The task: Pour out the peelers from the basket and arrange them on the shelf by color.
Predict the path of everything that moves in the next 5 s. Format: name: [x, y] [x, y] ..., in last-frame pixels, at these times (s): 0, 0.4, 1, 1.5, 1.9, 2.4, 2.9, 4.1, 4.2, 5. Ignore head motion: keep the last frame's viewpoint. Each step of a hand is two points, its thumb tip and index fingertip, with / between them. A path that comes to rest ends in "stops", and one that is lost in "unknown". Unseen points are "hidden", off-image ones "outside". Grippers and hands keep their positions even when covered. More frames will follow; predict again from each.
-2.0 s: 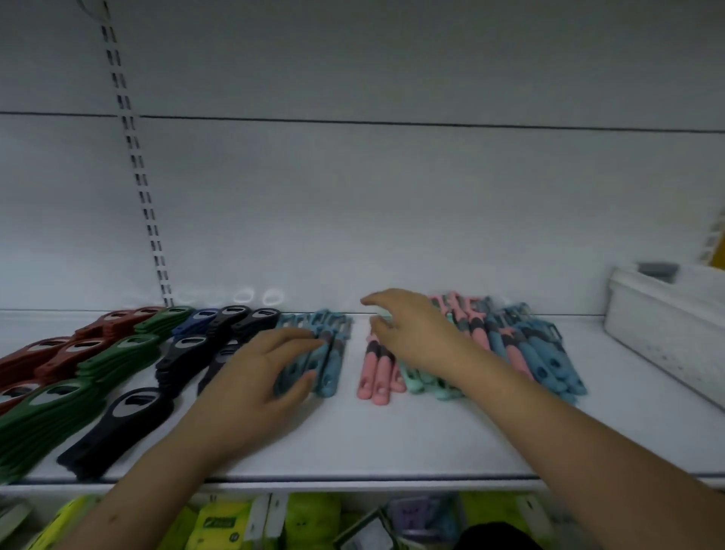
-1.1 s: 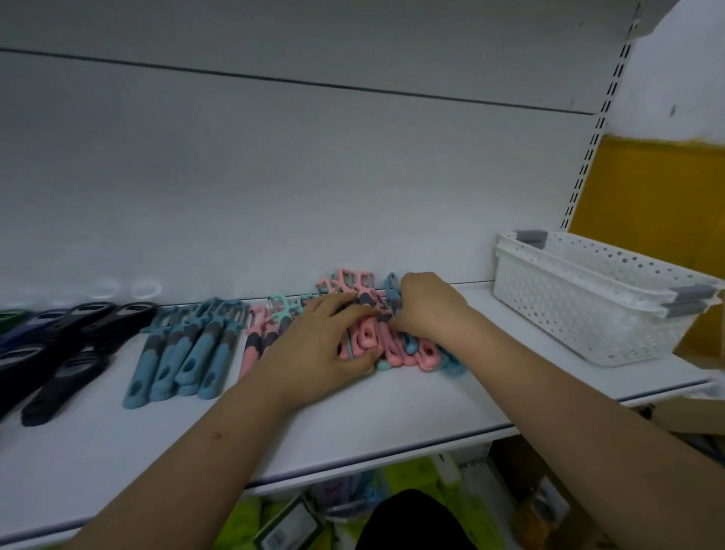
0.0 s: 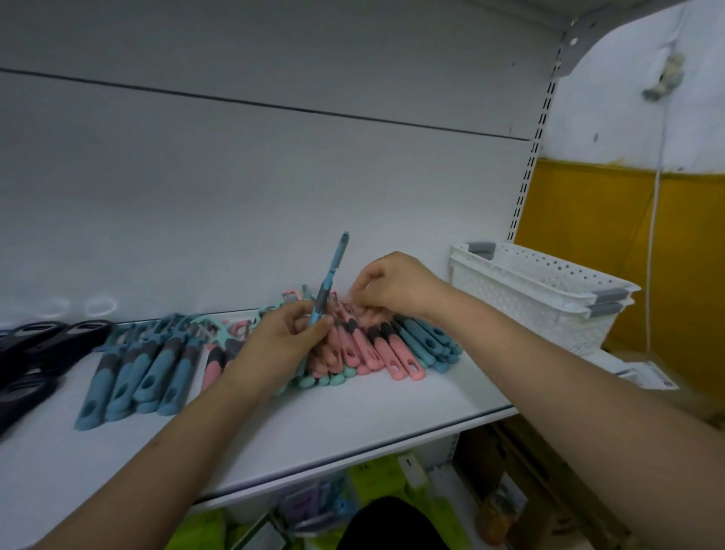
blue peeler with gray grip: [324, 293] [313, 284] [298, 275] [292, 269] [255, 272] [59, 318] hidden hidden hidden hidden
large bunch of blue peelers: [420, 335] [419, 321] [426, 313] [432, 274] [334, 270] [140, 320] [148, 346] [191, 354] [192, 353] [166, 354]
left hand: [331, 319]/[336, 318] [321, 311]/[327, 307] [306, 302]/[317, 296] [295, 291]/[309, 289] [258, 279]/[287, 298] [105, 305]/[137, 327] [138, 353]/[125, 349] [146, 359]/[138, 328] [133, 357]/[128, 327] [345, 371]/[334, 304]
right hand: [351, 300]/[355, 301] [400, 339]/[432, 328] [414, 328]/[441, 320] [424, 296]/[434, 299] [321, 277]/[328, 295] [100, 298]/[102, 335] [171, 326]/[169, 352] [202, 349]/[211, 354] [195, 336]/[201, 350] [443, 283]/[427, 296]

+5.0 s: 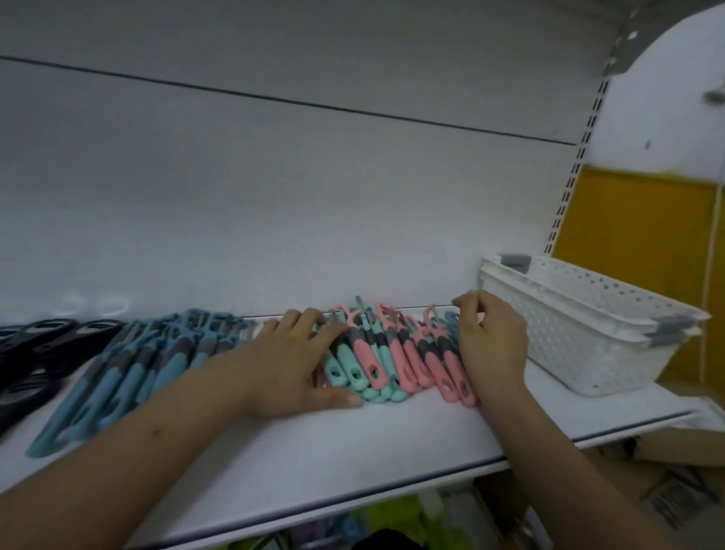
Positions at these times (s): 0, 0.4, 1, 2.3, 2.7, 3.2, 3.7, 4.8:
small bunch of blue peelers: [453, 327] [453, 327] [491, 358] [301, 282] [181, 330] [165, 356] hidden hidden
small group of pink peelers: [209, 397] [209, 397] [209, 397] hidden hidden [281, 343] [347, 339] [347, 358]
bunch of mint green peelers: [357, 365] [357, 365] [357, 365] [357, 365] [357, 365] [359, 354] [421, 339] [404, 356]
left hand: [360, 394]/[351, 316] [427, 395]/[433, 350] [431, 388]/[428, 355] [288, 364]/[300, 325] [144, 376]/[142, 304] [181, 412]/[196, 341] [297, 382]/[312, 351] [404, 404]/[385, 378]
right hand: [474, 298]/[455, 312] [468, 309]/[446, 311] [470, 367]/[491, 359] [283, 287]/[288, 296] [167, 303]/[175, 315] [254, 342]/[271, 332] [344, 349]/[375, 313] [400, 318]/[397, 313]

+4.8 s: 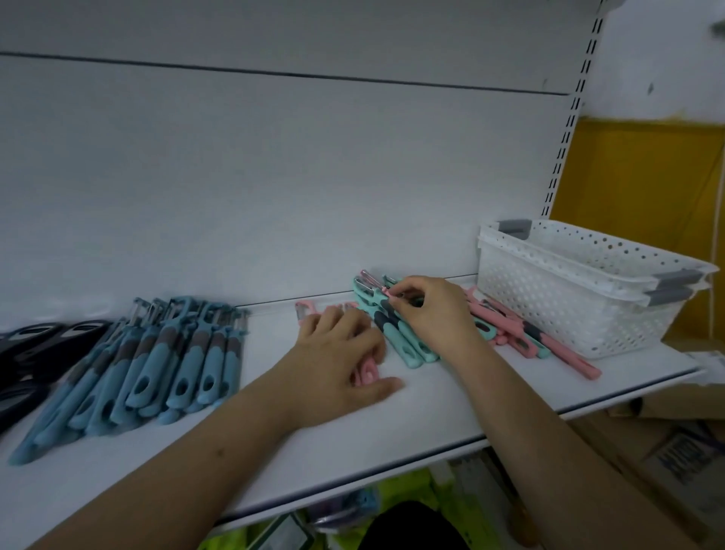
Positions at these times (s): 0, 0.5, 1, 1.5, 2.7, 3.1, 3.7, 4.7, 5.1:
small group of pink peelers: [340, 340] [281, 329] [275, 337] stops
few pink peelers: [387, 295] [427, 304] [450, 286] [388, 305] [330, 333] [336, 336] [334, 343] [326, 341] [326, 341]
bunch of pink peelers: [504, 324] [504, 324] [504, 324] [504, 324] [504, 324] [504, 324] [504, 324] [471, 308] [474, 318]
bunch of mint green peelers: [402, 329] [402, 329] [402, 329] [402, 329] [402, 329] [402, 329] [402, 329] [401, 312] [405, 320]
left hand: [397, 383]/[379, 358] [362, 352]/[357, 326] [373, 359]/[372, 337] [357, 359]/[330, 335] [308, 312]/[306, 345] [351, 364]/[323, 320] [366, 375]/[330, 297] [452, 327]/[459, 308] [441, 330]/[446, 324]
right hand: [392, 296]/[390, 291] [417, 297]/[447, 297] [455, 293]/[457, 290] [391, 315]/[406, 311] [321, 313]/[344, 317] [321, 305]/[348, 315] [338, 316]/[342, 318] [454, 312]/[472, 321] [450, 311]/[492, 313]

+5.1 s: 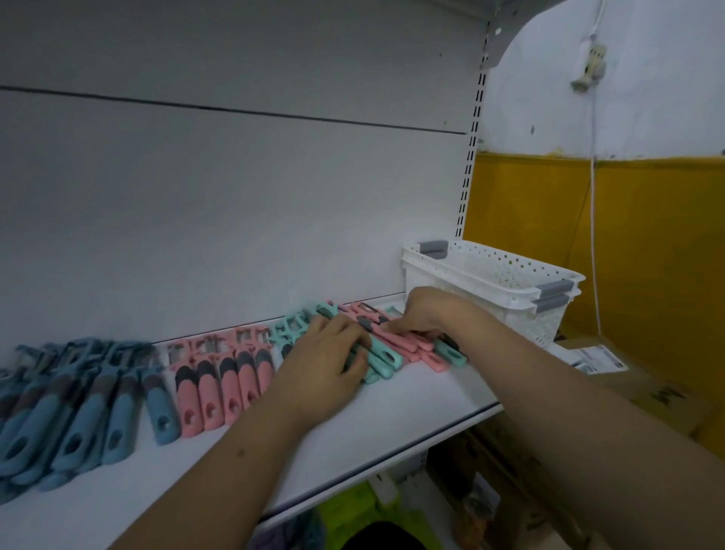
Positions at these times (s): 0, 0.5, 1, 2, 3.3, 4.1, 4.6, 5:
bunch of pink peelers: [397, 336] [387, 335] [407, 278] [248, 366] [246, 354] [238, 362] stops
pink peeler with gray grip: [461, 350] [461, 350] [461, 350] [461, 350] [405, 314] [294, 360] stops
bunch of mint green peelers: [334, 342] [326, 344] [343, 340] [343, 354] [343, 354] [356, 342] stops
left hand: [366, 350]/[371, 343] [365, 345]/[373, 346] [407, 361]/[383, 321] [255, 394]/[238, 319] [311, 396]/[297, 339] [297, 397]/[286, 358] [293, 398]/[304, 355] [298, 398]/[292, 368]
right hand: [376, 330]/[415, 329] [375, 344]/[398, 350] [399, 290]/[405, 291] [265, 330]/[260, 338] [417, 316]/[424, 334] [311, 352]/[328, 334] [315, 354]/[319, 344] [332, 334]/[347, 309]

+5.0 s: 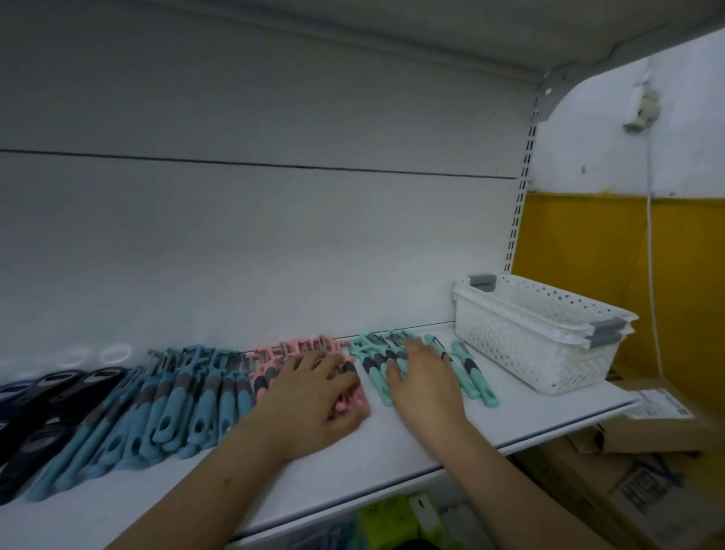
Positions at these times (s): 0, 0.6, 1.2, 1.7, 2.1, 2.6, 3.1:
bunch of pink peelers: [312, 365] [312, 365] [312, 365] [312, 365] [312, 365] [315, 378] [300, 380]
bunch of mint green peelers: [413, 363] [409, 359] [415, 358] [428, 356] [426, 354] [430, 359] [430, 359]
left hand: [365, 409]/[357, 383] [452, 398]/[426, 354] [455, 389]/[432, 354] [458, 385]/[431, 346] [452, 385]/[429, 345] [334, 408]/[308, 362] [315, 401]/[291, 354]
right hand: [391, 356]/[404, 334] [460, 365]/[449, 365] [453, 360]/[441, 355] [440, 357]/[446, 348] [445, 348]/[446, 343] [344, 379]/[367, 385] [297, 365]/[320, 379]

